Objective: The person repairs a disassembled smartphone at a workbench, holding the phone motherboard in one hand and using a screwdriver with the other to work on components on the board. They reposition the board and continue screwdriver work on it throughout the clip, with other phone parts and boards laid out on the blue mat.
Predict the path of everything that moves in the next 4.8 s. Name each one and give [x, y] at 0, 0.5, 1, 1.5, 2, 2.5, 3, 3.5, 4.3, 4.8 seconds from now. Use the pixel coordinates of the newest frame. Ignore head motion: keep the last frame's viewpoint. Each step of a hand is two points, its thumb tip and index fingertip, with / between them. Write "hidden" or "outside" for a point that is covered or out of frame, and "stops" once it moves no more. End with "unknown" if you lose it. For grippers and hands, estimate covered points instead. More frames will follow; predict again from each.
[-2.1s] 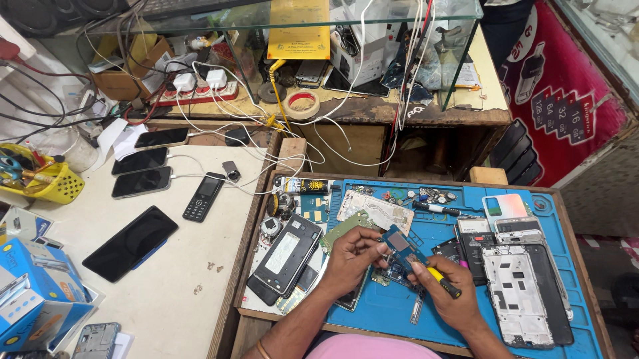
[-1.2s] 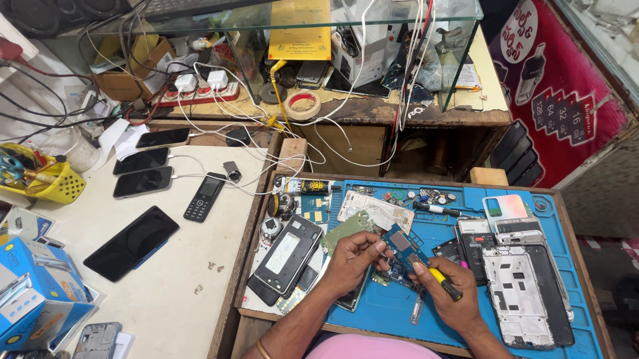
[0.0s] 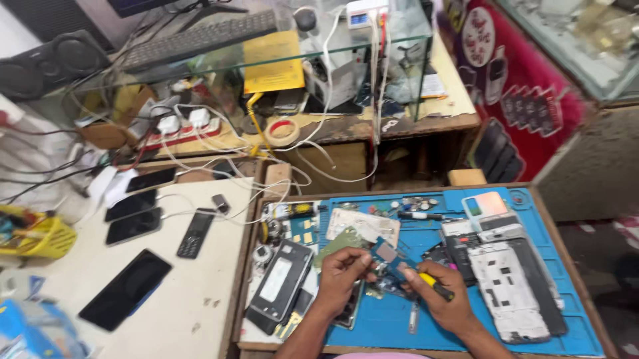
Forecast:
yellow and black screwdriver: [432, 283] [433, 284] [430, 288] [425, 294] [425, 302] [435, 292] [435, 284] [431, 289] [434, 285] [442, 280]
right hand: [407, 275]/[405, 284] [409, 276]/[407, 282] [407, 280]/[407, 284] [404, 282]/[409, 279] [403, 289]/[409, 286] [411, 282]/[412, 285] [410, 280]/[407, 287] [406, 284]/[411, 294] [409, 281]/[409, 289] [415, 273]/[414, 282]

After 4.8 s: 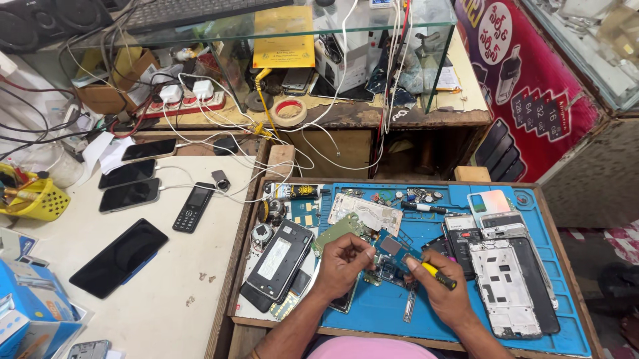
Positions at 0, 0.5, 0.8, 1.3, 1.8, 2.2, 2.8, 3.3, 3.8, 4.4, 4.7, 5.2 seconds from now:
yellow and black screwdriver: [436, 273] [436, 275] [438, 275] [437, 275] [433, 282] [437, 279] [442, 272] [446, 268] [449, 267] [451, 270] [447, 271] [439, 276]
right hand: [411, 264]/[408, 272] [412, 264]/[409, 269] [413, 264]/[410, 268] [413, 265]/[409, 267] [409, 270]/[412, 265] [413, 268]/[411, 263] [419, 261]/[413, 259] [422, 255]/[416, 260] [427, 254]/[420, 258] [428, 256]/[423, 259] [422, 258]/[418, 260] [414, 268]/[412, 269]

